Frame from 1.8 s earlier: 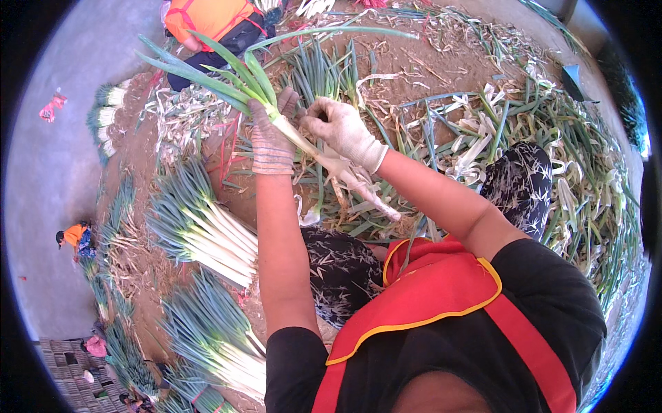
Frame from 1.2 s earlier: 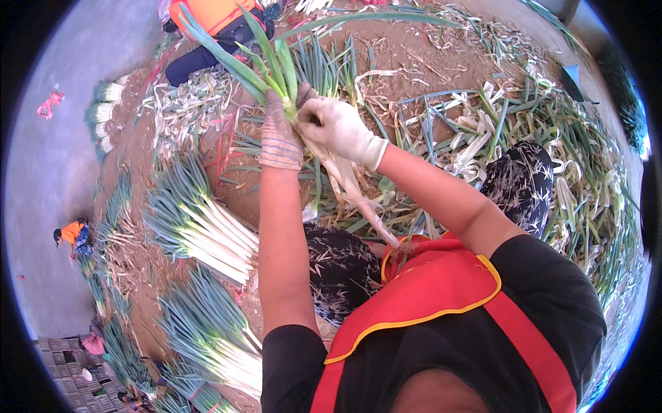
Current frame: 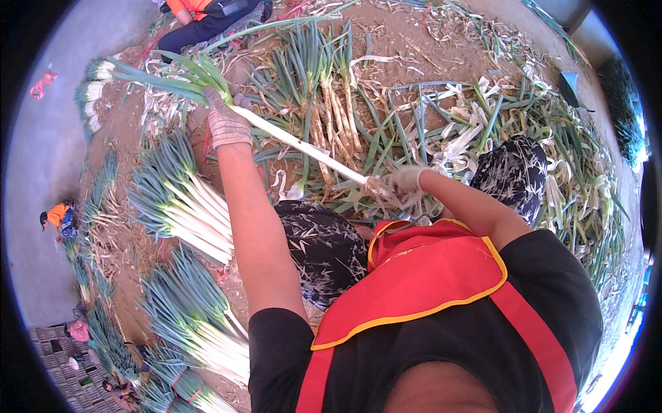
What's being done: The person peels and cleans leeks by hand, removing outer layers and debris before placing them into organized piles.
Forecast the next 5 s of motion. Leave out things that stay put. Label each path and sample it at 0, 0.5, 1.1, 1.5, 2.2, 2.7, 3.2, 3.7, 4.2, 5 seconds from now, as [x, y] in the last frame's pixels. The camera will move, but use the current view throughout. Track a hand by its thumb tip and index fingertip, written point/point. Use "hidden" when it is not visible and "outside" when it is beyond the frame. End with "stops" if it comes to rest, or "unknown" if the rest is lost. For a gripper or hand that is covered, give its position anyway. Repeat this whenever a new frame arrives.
large leek with long white stalk: [248, 116] [243, 111] [246, 113] [244, 109] [213, 97] [224, 71] [146, 124] [182, 205] [183, 208] [188, 199]
left hand: [204, 85]/[227, 82] [204, 90]/[226, 86] [214, 88]/[223, 93] [214, 84]/[223, 89] [219, 94]/[227, 95] [235, 80]/[238, 82] [149, 135]/[150, 131] [203, 217]/[196, 219] [209, 215]/[204, 218] [215, 208]/[207, 212]
right hand: [401, 193]/[398, 188] [332, 148]/[333, 146] [364, 143]/[359, 126] [358, 161]/[351, 159] [357, 191]/[347, 181] [296, 135]/[296, 115] [382, 198]/[383, 195] [405, 201]/[405, 200] [409, 205]/[409, 203] [412, 205]/[411, 203]

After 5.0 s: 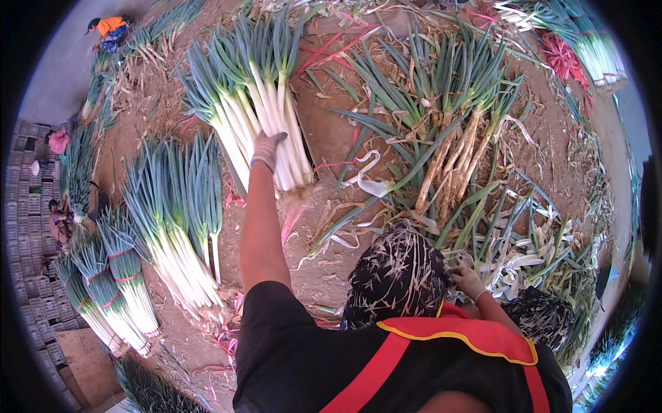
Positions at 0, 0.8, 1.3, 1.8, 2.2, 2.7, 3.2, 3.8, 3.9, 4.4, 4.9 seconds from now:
unpeeled leek with brownish stalk: [488, 128] [488, 128] [488, 128] [488, 128] [488, 128] [488, 128] [488, 128] [488, 128] [488, 128] [480, 137] [526, 77]
bunch of leek leaves and peelings: [494, 240] [494, 240] [494, 240] [494, 240] [494, 240] [485, 258] [545, 244] [542, 221] stops
left hand: [282, 136]/[268, 131] [286, 140]/[269, 138] [279, 134]/[267, 138] [272, 130]/[258, 131] [276, 160]/[269, 155] [353, 263]/[351, 261] [461, 279]/[460, 276] [347, 273]/[345, 268] [346, 277]/[344, 273] [355, 237]/[351, 233] [355, 201]/[349, 200]
right hand: [454, 275]/[453, 271] [453, 275]/[451, 271] [452, 276]/[450, 272] [453, 276]/[451, 272] [450, 270]/[451, 265] [456, 280]/[455, 274] [559, 265]/[562, 260] [540, 210]/[537, 203] [535, 209]/[534, 202] [462, 182]/[463, 183] [517, 87]/[513, 88]

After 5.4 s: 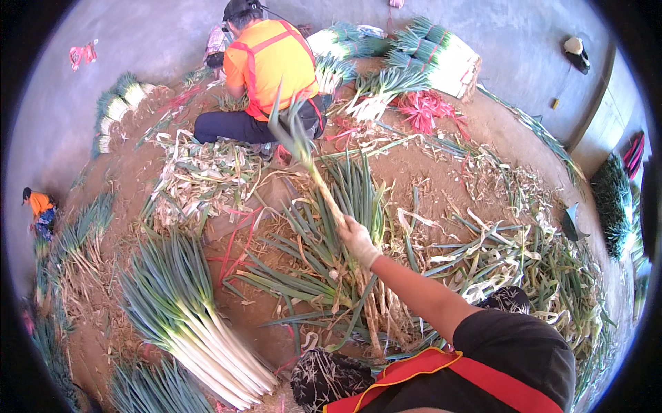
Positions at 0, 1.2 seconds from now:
unpeeled leek with brownish stalk: [321, 186] [390, 296]
left hand: [316, 365]/[311, 363] [277, 378]/[274, 367]
right hand: [340, 226]/[343, 216] [416, 341]/[407, 333]

